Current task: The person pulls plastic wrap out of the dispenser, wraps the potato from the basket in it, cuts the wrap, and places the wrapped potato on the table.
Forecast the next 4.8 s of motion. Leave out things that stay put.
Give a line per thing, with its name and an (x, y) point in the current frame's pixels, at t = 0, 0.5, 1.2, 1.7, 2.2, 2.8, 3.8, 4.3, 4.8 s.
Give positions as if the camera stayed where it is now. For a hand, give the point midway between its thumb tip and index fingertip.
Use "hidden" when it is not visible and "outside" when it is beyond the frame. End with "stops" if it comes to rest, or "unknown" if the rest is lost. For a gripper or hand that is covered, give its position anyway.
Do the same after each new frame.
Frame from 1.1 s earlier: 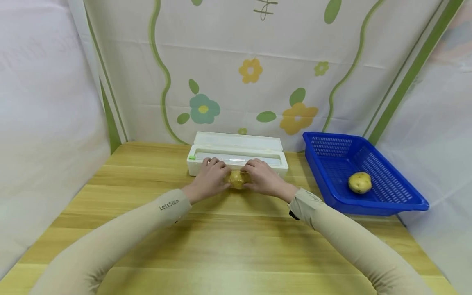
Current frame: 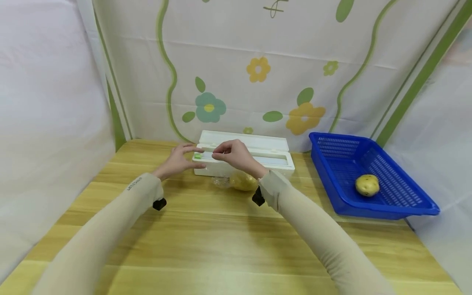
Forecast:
green slide cutter: (198, 157) (196, 158) (195, 158) (196, 158) (196, 157) (202, 156) (246, 161) (269, 164) (290, 165)
right hand: (212, 156) (197, 158) (196, 158) (197, 158) (196, 158) (202, 159) (246, 164) (272, 166) (294, 168)

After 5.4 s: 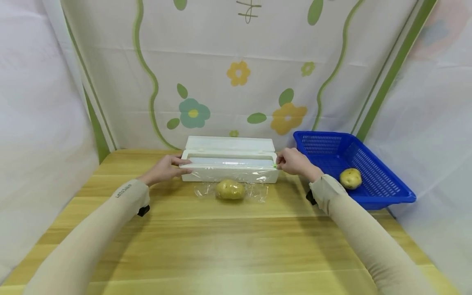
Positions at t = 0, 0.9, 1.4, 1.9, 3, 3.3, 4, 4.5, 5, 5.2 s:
left hand: (190, 168) (189, 173) (189, 175) (190, 177) (192, 185) (195, 191) (198, 193) (212, 183) (222, 188) (223, 190)
right hand: (280, 167) (269, 171) (269, 172) (270, 178) (266, 198) (265, 203) (258, 199) (251, 179) (235, 184) (235, 186)

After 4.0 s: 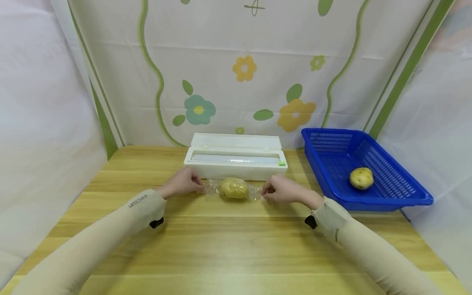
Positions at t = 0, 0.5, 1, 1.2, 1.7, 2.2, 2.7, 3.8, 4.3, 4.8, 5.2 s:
clear plastic wrap sheet: (234, 188) (235, 186) (234, 187) (234, 186) (237, 193) (237, 204) stops
left hand: (202, 190) (217, 181) (227, 186) (227, 187) (228, 186) (230, 185) (232, 186) (234, 186) (227, 196) (230, 210) (230, 213)
right hand: (264, 198) (257, 177) (240, 182) (240, 184) (239, 189) (240, 196) (242, 195) (243, 196) (249, 203) (248, 213) (243, 215)

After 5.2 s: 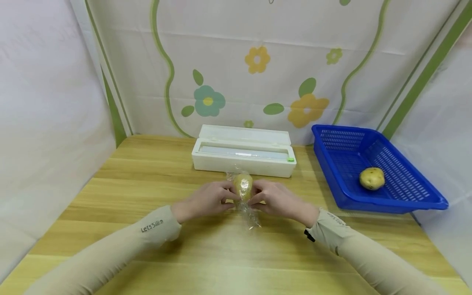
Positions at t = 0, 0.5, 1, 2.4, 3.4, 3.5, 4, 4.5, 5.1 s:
left hand: (236, 206) (238, 211) (242, 206) (242, 184) (247, 195) (247, 196) (248, 196) (245, 194) (245, 191)
right hand: (250, 209) (247, 204) (246, 197) (249, 188) stops

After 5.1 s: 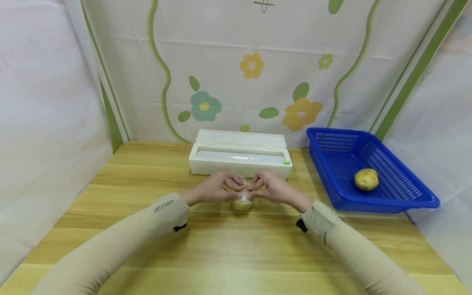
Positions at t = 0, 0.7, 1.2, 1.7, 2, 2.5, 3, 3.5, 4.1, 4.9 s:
left hand: (242, 194) (241, 192) (236, 191) (235, 193) (232, 204) (240, 217) (237, 204) (239, 198) (237, 195) (238, 199)
right hand: (247, 195) (247, 196) (244, 194) (245, 196) (255, 204) (253, 219) (248, 213) (242, 199) (240, 199) (242, 202)

